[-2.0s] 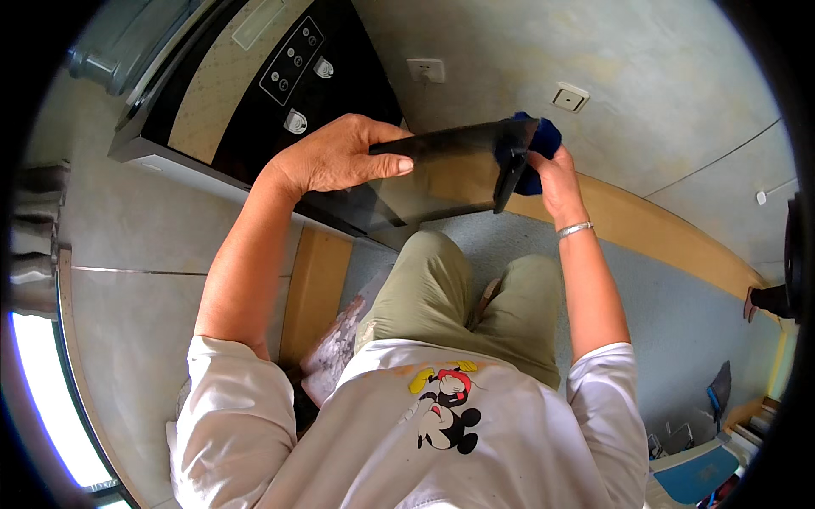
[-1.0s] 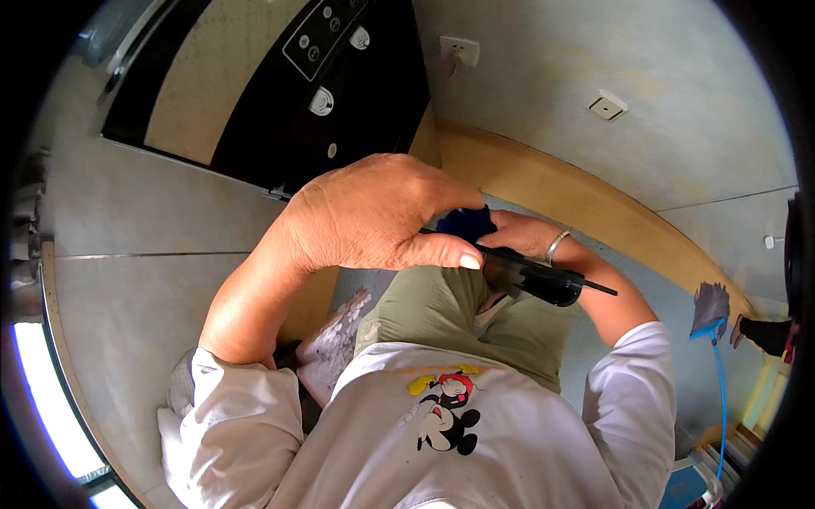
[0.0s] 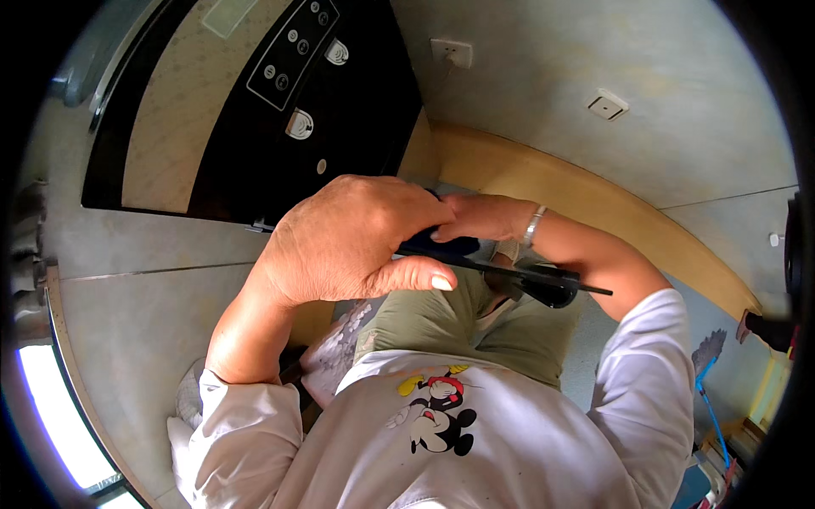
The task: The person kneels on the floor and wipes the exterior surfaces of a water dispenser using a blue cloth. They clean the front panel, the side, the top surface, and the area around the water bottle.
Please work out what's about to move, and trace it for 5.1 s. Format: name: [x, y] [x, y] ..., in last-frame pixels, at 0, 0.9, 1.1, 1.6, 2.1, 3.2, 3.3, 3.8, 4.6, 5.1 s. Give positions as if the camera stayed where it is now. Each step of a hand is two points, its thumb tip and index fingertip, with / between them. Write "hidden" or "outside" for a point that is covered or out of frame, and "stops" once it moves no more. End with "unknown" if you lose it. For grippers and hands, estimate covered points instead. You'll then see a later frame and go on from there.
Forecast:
blue cleaning cloth: [439, 238] [545, 220] [579, 190] [642, 168] [602, 143] [385, 196] [382, 203] [429, 226] [448, 207] [325, 236]
tinted glass water dispenser door: [439, 258] [433, 241] [433, 230] [441, 215] [443, 207] [411, 252] [416, 248] [447, 227] [427, 209] [432, 205]
left hand: [453, 307]/[441, 215] [472, 214]/[450, 174] [474, 208]/[444, 169] [475, 198]/[431, 168] [459, 190]/[438, 152] [419, 180]/[405, 42] [431, 182]/[418, 60] [453, 226]/[462, 148] [497, 202]/[520, 139] [344, 212]/[362, 152]
right hand: [437, 241]/[418, 226] [562, 244]/[581, 209] [592, 199]/[622, 156] [654, 193]/[681, 157] [601, 134]/[628, 108] [403, 201]/[380, 137] [397, 205]/[376, 133] [567, 110]/[560, 136] [573, 102]/[562, 110] [570, 96]/[560, 103]

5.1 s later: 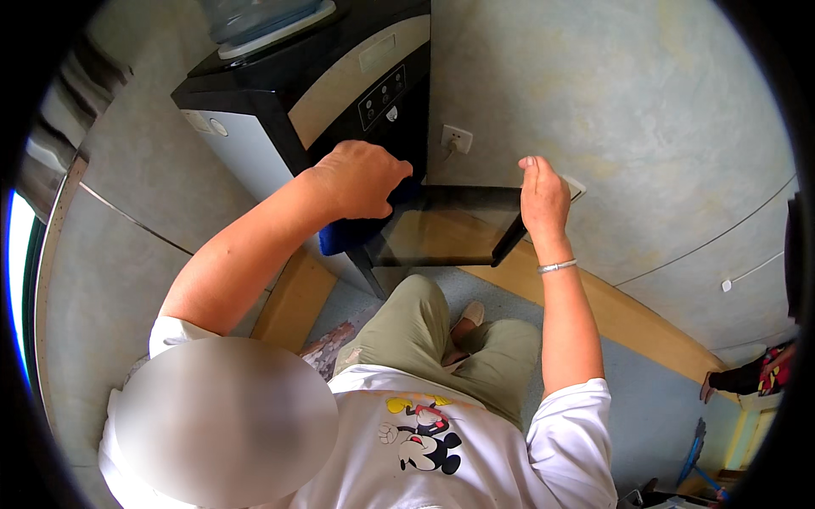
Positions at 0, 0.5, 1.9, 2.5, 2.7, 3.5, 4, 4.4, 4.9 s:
blue cleaning cloth: [359, 224] [461, 183] [480, 230] [422, 247] [383, 245] [309, 128] [335, 91] [377, 55] [334, 43]
tinted glass water dispenser door: [433, 227] [431, 223] [426, 214] [424, 205] [423, 214] [432, 239] [440, 249] [452, 241] [413, 179]
left hand: [380, 208]/[399, 175] [470, 227]/[493, 209] [480, 256]/[489, 243] [413, 268]/[425, 257] [376, 268]/[387, 259] [317, 146]/[342, 118] [389, 81]/[389, 75] [423, 56]/[421, 55] [359, 11]/outside
right hand: [529, 159]/[524, 167] [526, 158]/[522, 165] [520, 151]/[516, 161] [514, 135]/[509, 146] [516, 143]/[511, 152] [523, 187]/[522, 192] [525, 204]/[522, 206] [506, 227]/[509, 216] [437, 187]/[437, 168]

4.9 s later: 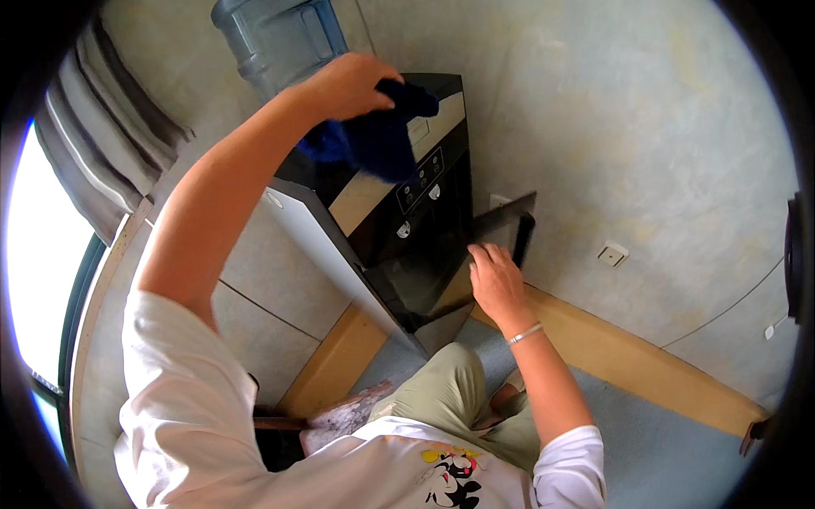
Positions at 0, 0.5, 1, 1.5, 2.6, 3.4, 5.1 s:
blue cleaning cloth: [372, 131] [385, 137] [360, 185] [403, 269] [445, 256] [402, 285] [281, 201]
tinted glass water dispenser door: [446, 261] [412, 247] [418, 238] stops
left hand: [391, 99]/[399, 81] [391, 101]/[389, 76] [423, 194]/[435, 184] [428, 283]/[429, 273] [451, 277]/[455, 267] [382, 305]/[398, 290] [261, 192]/[254, 194]
right hand: [474, 264]/[474, 246] [436, 238]/[438, 222] [504, 290]/[498, 282] [507, 325]/[504, 315] [549, 383]/[557, 370] [550, 380]/[555, 373] [321, 112]/[319, 100]

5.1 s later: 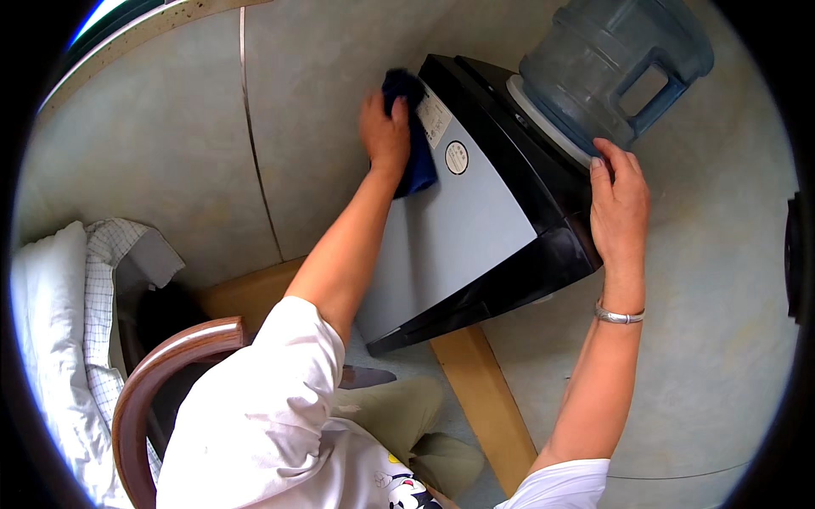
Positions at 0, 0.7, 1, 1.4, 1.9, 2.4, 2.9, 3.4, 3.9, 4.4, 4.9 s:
blue cleaning cloth: [410, 134] [385, 308] [376, 253] [366, 245] [378, 339] [370, 198] [497, 130] [404, 110] [505, 210] [456, 113] [457, 152]
left hand: [401, 104]/[386, 96] [368, 281]/[367, 286] [367, 226]/[358, 226] [361, 228]/[353, 221] [368, 317]/[375, 327] [361, 179]/[361, 173] [512, 137]/[515, 120] [451, 50]/[439, 56] [588, 242]/[575, 225] [490, 74]/[471, 72] [508, 111]/[502, 107]
right hand: [601, 158]/[601, 141] [598, 149]/[593, 138] [601, 164]/[599, 154] [601, 157]/[602, 145] [595, 154]/[593, 145] [594, 162]/[591, 155] [591, 161]/[586, 156] [586, 158]/[583, 152] [616, 164]/[613, 145] [615, 164]/[610, 147] [569, 123]/[568, 118]

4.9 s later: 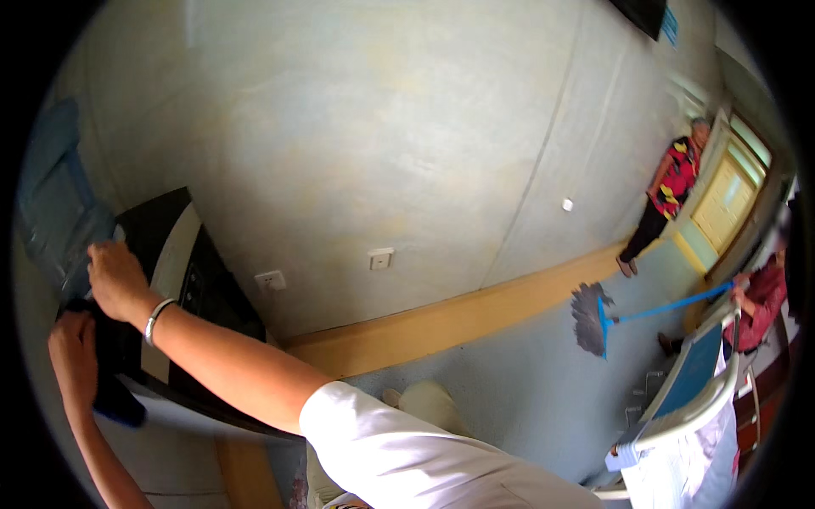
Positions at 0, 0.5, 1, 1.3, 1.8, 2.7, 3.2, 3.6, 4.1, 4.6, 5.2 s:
blue cleaning cloth: [104, 375] [116, 382] [133, 279] [140, 254] [152, 217] [134, 354] [146, 280] [169, 234] [177, 224] [153, 245] [138, 336]
left hand: [81, 325]/[81, 323] [112, 318]/[107, 297] [142, 245]/[134, 239] [141, 214]/[136, 216] [183, 180]/[161, 171] [135, 343]/[132, 303] [173, 217]/[173, 210] [188, 179]/[184, 170] [199, 180]/[201, 178] [197, 267]/[195, 266] [130, 331]/[128, 304]
right hand: [93, 269]/[94, 260] [295, 349]/[289, 342] [414, 396]/[416, 389] [414, 391]/[416, 382] [421, 381]/[424, 371] [424, 378]/[426, 376] stops

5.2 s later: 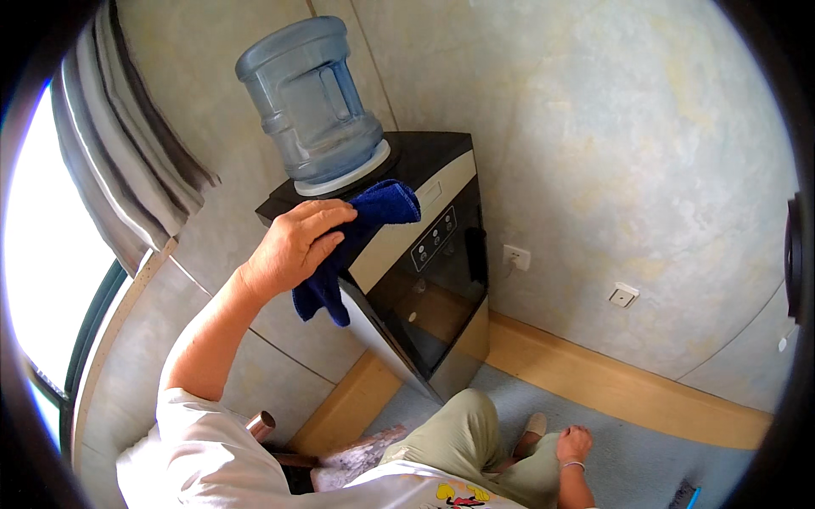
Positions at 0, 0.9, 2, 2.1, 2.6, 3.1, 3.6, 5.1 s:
blue cleaning cloth: [350, 242] [421, 159] [429, 180] [417, 190] [332, 256] [342, 272] [282, 235] [290, 229]
left hand: [345, 235]/[356, 213] [422, 134]/[416, 132] [466, 153]/[469, 151] [455, 171]/[454, 169] [367, 286]/[369, 276] [344, 244]/[348, 232] [279, 200]/[282, 196] [293, 183]/[293, 172]

